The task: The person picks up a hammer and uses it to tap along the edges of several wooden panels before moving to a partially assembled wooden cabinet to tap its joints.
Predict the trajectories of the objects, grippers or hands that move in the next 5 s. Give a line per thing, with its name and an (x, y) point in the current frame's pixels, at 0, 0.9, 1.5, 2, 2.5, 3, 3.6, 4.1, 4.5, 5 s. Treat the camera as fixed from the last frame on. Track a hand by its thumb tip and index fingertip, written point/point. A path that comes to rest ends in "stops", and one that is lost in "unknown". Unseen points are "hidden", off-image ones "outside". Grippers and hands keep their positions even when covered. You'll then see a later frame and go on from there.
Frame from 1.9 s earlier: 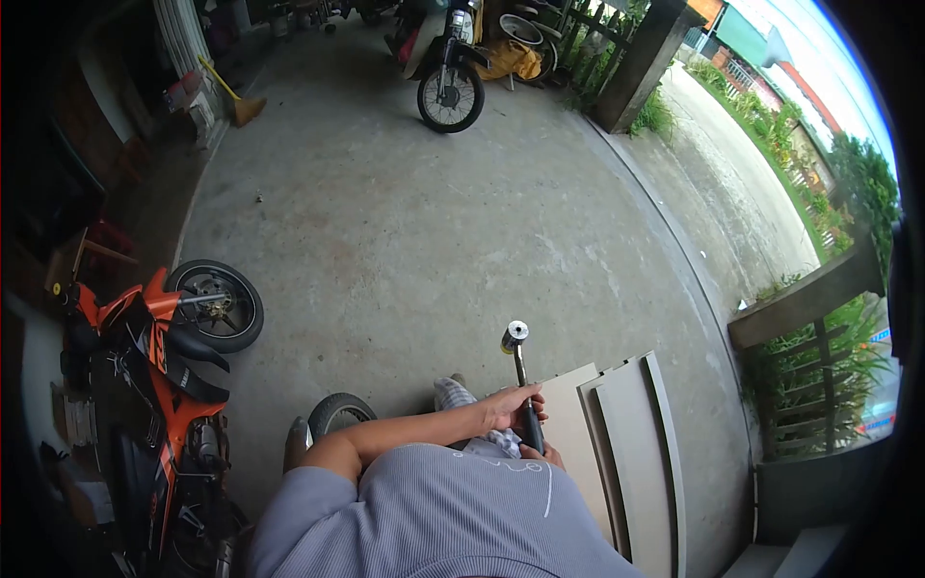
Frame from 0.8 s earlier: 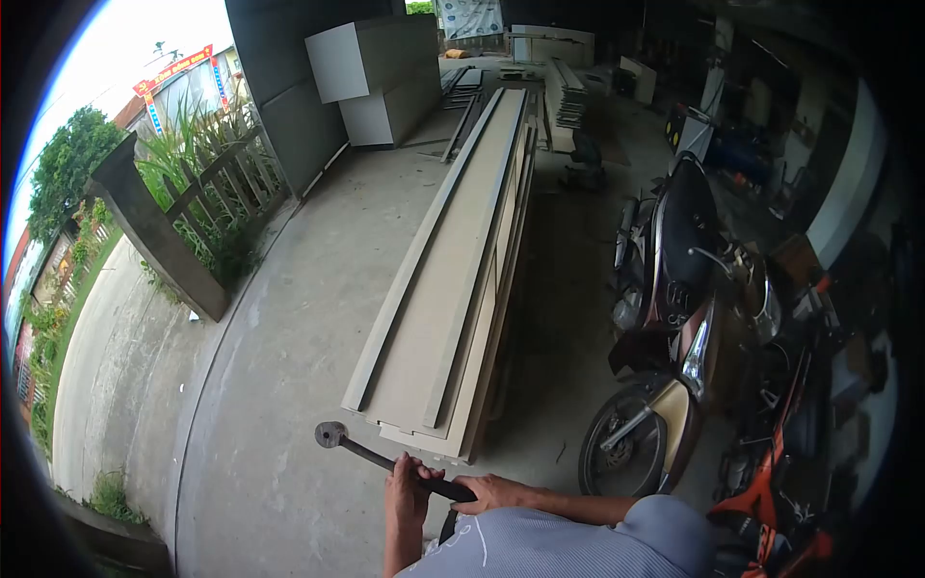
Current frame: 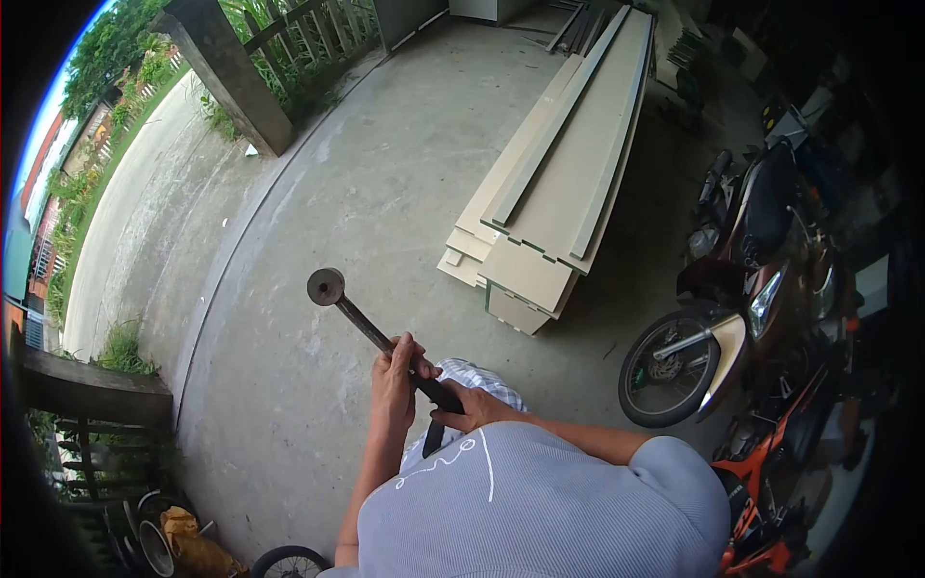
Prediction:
metal hammer with black grip: (393, 354) (401, 177) (444, 165) (385, 100) (396, 60) (475, 38) (518, 50) (515, 52) (513, 43) (513, 52)
left hand: (406, 334)/(418, 350) (415, 170)/(414, 191) (457, 166)/(451, 185) (396, 101)/(391, 112) (405, 57)/(402, 68) (481, 35)/(476, 45) (529, 56)/(523, 60) (524, 57)/(518, 68) (514, 40)/(510, 57) (502, 48)/(508, 65)
right hand: (435, 416)/(440, 394) (378, 221)/(381, 239) (410, 170)/(398, 184) (361, 105)/(351, 117) (374, 68)/(371, 78) (455, 37)/(451, 44) (504, 42)/(497, 49) (501, 41)/(496, 48) (504, 40)/(495, 42) (506, 48)/(499, 48)

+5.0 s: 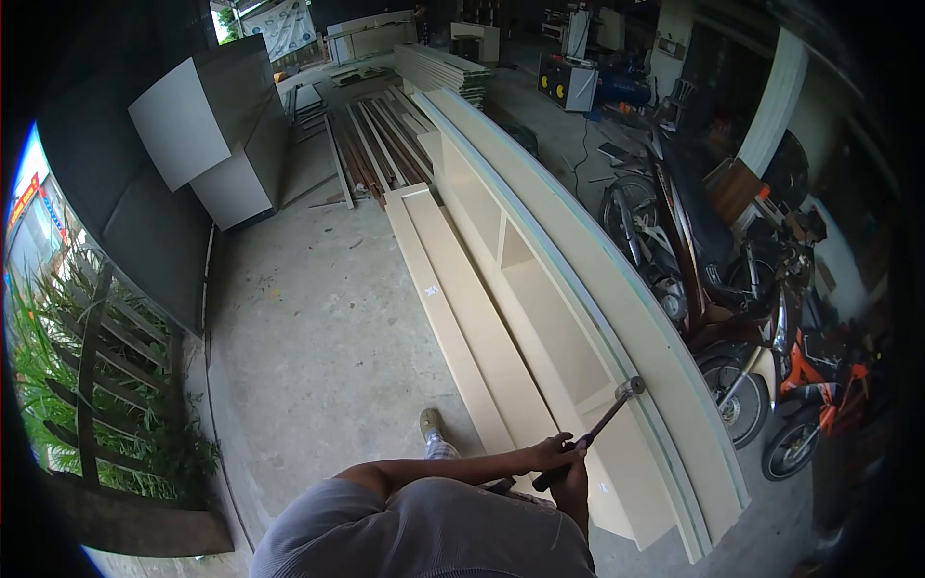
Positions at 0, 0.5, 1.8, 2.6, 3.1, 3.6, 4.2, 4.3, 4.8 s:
metal hammer with black grip: (591, 435) (583, 425) (399, 297) (394, 250) (442, 192) (465, 185) (438, 163) (428, 154) (404, 114)
left hand: (582, 451)/(569, 438) (569, 448)/(559, 438) (361, 306)/(362, 312) (364, 255)/(365, 263) (414, 199)/(417, 208) (439, 192)/(443, 200) (418, 162)/(417, 169) (407, 155)/(406, 162) (394, 117)/(392, 123)
right hand: (586, 445)/(564, 445) (575, 432)/(550, 432) (428, 295)/(417, 300) (423, 242)/(416, 248) (460, 186)/(456, 191) (478, 177)/(474, 181) (458, 160)/(453, 165) (445, 152)/(441, 156) (413, 111)/(413, 112)

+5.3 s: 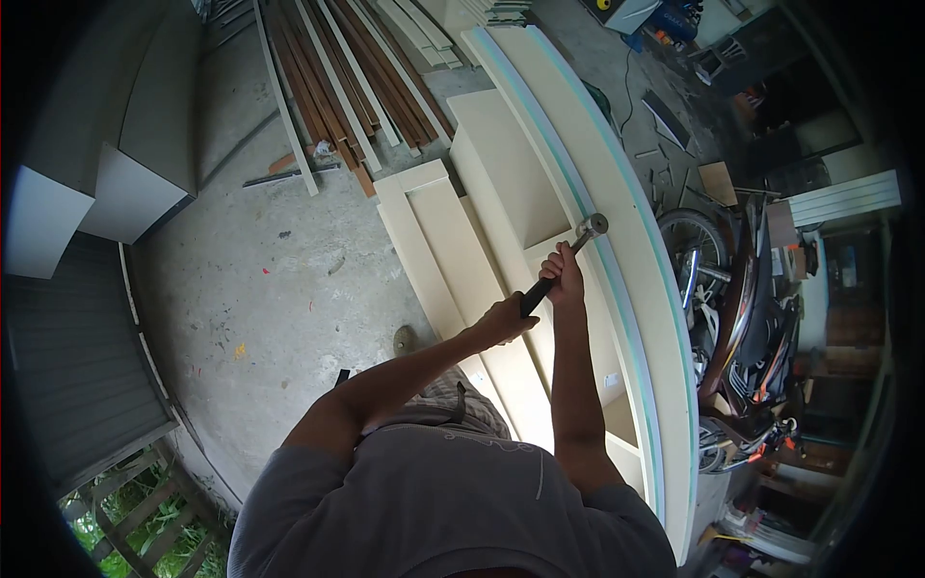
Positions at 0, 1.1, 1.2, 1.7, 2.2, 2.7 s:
left hand: (538, 320)/(522, 312) (542, 329)/(523, 319) (542, 330)/(524, 320) (547, 335)/(527, 327) (547, 333)/(525, 331) (550, 331)/(534, 324)
right hand: (566, 241)/(559, 246) (569, 248)/(558, 252) (570, 249)/(559, 254) (572, 253)/(558, 256) (571, 256)/(553, 258) (548, 282)/(541, 284)

